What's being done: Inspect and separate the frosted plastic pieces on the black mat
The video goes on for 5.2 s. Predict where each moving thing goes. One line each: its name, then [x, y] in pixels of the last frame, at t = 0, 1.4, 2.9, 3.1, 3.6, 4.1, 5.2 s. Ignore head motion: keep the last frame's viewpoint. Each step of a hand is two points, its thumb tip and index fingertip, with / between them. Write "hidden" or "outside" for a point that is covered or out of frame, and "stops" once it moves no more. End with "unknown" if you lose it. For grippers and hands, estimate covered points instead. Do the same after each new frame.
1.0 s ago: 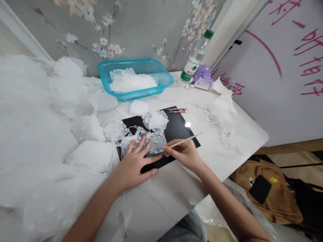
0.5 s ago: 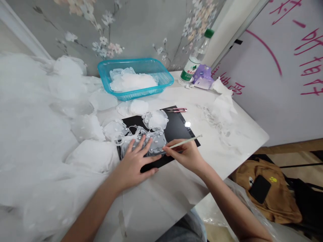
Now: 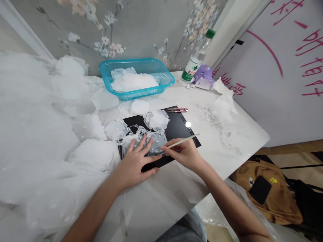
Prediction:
slim white craft knife: [180, 142] [184, 142] [186, 137] [186, 139] [187, 139] [182, 142] [184, 137]
right hand: [162, 148]/[163, 151] [166, 148]/[166, 150] [167, 144]/[170, 147] [167, 146]/[170, 149] [166, 146]/[169, 148] [165, 148]/[165, 151] [163, 146]/[167, 147]

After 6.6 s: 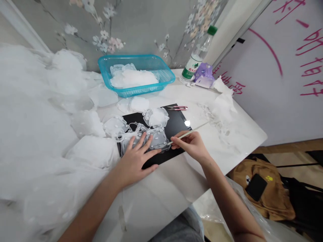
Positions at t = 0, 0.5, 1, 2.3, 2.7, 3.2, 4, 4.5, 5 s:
slim white craft knife: [188, 134] [187, 133] [186, 134] [183, 135] [180, 138] [180, 141] [186, 138] [187, 136] [188, 135]
right hand: [169, 141]/[172, 142] [168, 141]/[171, 144] [167, 144]/[170, 144] [163, 145]/[166, 146] [161, 145]/[162, 148] [162, 147]/[162, 151] [170, 143]/[171, 147] [171, 143]/[172, 144] [180, 131]/[189, 140]

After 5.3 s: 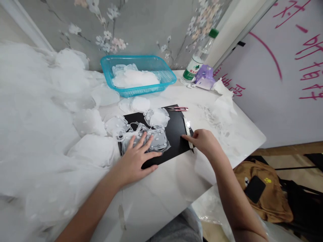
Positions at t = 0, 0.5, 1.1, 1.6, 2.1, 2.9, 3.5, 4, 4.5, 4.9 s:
frosted dotted petal piece: [158, 139] [158, 139] [155, 136] [152, 139] [155, 139] [158, 143] [174, 136] [162, 145] [168, 161] [168, 152]
frosted dotted petal piece: [135, 142] [135, 142] [135, 142] [135, 142] [136, 141] [140, 146] [130, 143] [129, 142] [145, 147] [142, 147]
stringy frosted offcut frame: [134, 130] [134, 130] [134, 130] [135, 131] [136, 131] [136, 132] [143, 137] [142, 134] [138, 134] [141, 133]
right hand: [181, 135]/[194, 141] [160, 149]/[156, 149] [160, 137]/[160, 138] [160, 145]/[157, 146] [157, 146]/[153, 144] [157, 146]/[152, 138] [180, 130]/[179, 134] [163, 143]/[163, 144] [164, 153]/[167, 161] [170, 144]/[172, 153]

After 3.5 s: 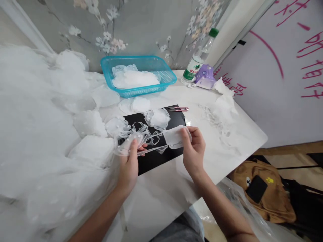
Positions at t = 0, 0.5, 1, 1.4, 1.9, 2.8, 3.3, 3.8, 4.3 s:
frosted dotted petal piece: [175, 136] [163, 146] [168, 162] [169, 153] [174, 143] [183, 137] [193, 132] [153, 159] [154, 159]
frosted dotted petal piece: [131, 144] [130, 143] [146, 148] [143, 148] [136, 144] [135, 145] [138, 142] [145, 139] [145, 139]
stringy frosted offcut frame: [144, 137] [143, 135] [139, 134] [141, 134] [143, 137] [144, 135] [141, 134] [139, 130] [139, 130]
left hand: [136, 140]/[142, 148] [152, 146]/[150, 143] [158, 153]/[156, 161] [155, 150]/[152, 161] [144, 146]/[145, 149] [144, 151]/[136, 162] [155, 153]/[151, 156] [154, 149]/[156, 144] [159, 154]/[151, 140]
right hand: [181, 131]/[180, 135] [164, 144]/[164, 145] [165, 154]/[168, 162] [171, 145]/[173, 154] [180, 135]/[181, 144] [192, 130]/[188, 136] [202, 124]/[199, 130] [151, 176]/[148, 169] [192, 135]/[194, 140]

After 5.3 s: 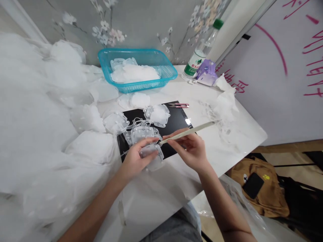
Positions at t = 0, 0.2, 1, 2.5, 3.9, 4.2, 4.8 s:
slim white craft knife: [189, 132] [180, 135] [165, 153] [172, 159] [177, 162] [178, 122] [181, 153]
frosted dotted petal piece: [152, 156] [152, 156] [150, 157] [151, 159] [153, 149] [162, 113] [159, 115]
left hand: [160, 150]/[159, 140] [160, 151]/[161, 140] [160, 154]/[161, 141] [159, 157]/[160, 138] [153, 148]/[146, 125] [143, 139]/[151, 139] [140, 143]/[142, 136]
right hand: [170, 143]/[171, 139] [166, 145]/[166, 142] [161, 152]/[153, 152] [164, 155]/[156, 154] [165, 144]/[167, 146] [171, 113]/[174, 114] [170, 140]/[175, 146]

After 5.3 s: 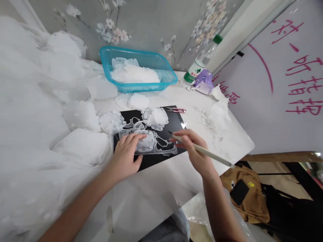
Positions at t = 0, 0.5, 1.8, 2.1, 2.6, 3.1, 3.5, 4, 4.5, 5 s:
slim white craft knife: [201, 149] [170, 151] [181, 145] [190, 143] [180, 139] stops
frosted dotted petal piece: [143, 141] [143, 141] [143, 141] [143, 141] [142, 142] [138, 136] [139, 134] [139, 134] [140, 139] [177, 126]
stringy frosted offcut frame: [138, 130] [135, 127] [135, 127] [135, 127] [135, 127] [134, 128] [134, 128] [133, 128] [133, 133] [142, 139]
left hand: [140, 152]/[146, 138] [137, 150]/[145, 137] [136, 151]/[144, 137] [136, 152]/[144, 138] [131, 143]/[133, 140] [141, 145]/[141, 154] [141, 148]/[142, 147] [140, 144]/[142, 149] [139, 151]/[138, 160] [139, 156]/[134, 166]
right hand: [183, 138]/[175, 136] [150, 154]/[148, 157] [161, 146]/[158, 150] [185, 136]/[178, 133] [144, 152]/[141, 148] [145, 144]/[142, 145] [148, 143]/[144, 141] [147, 144]/[143, 142] [150, 139]/[146, 139] [188, 118]/[186, 121]

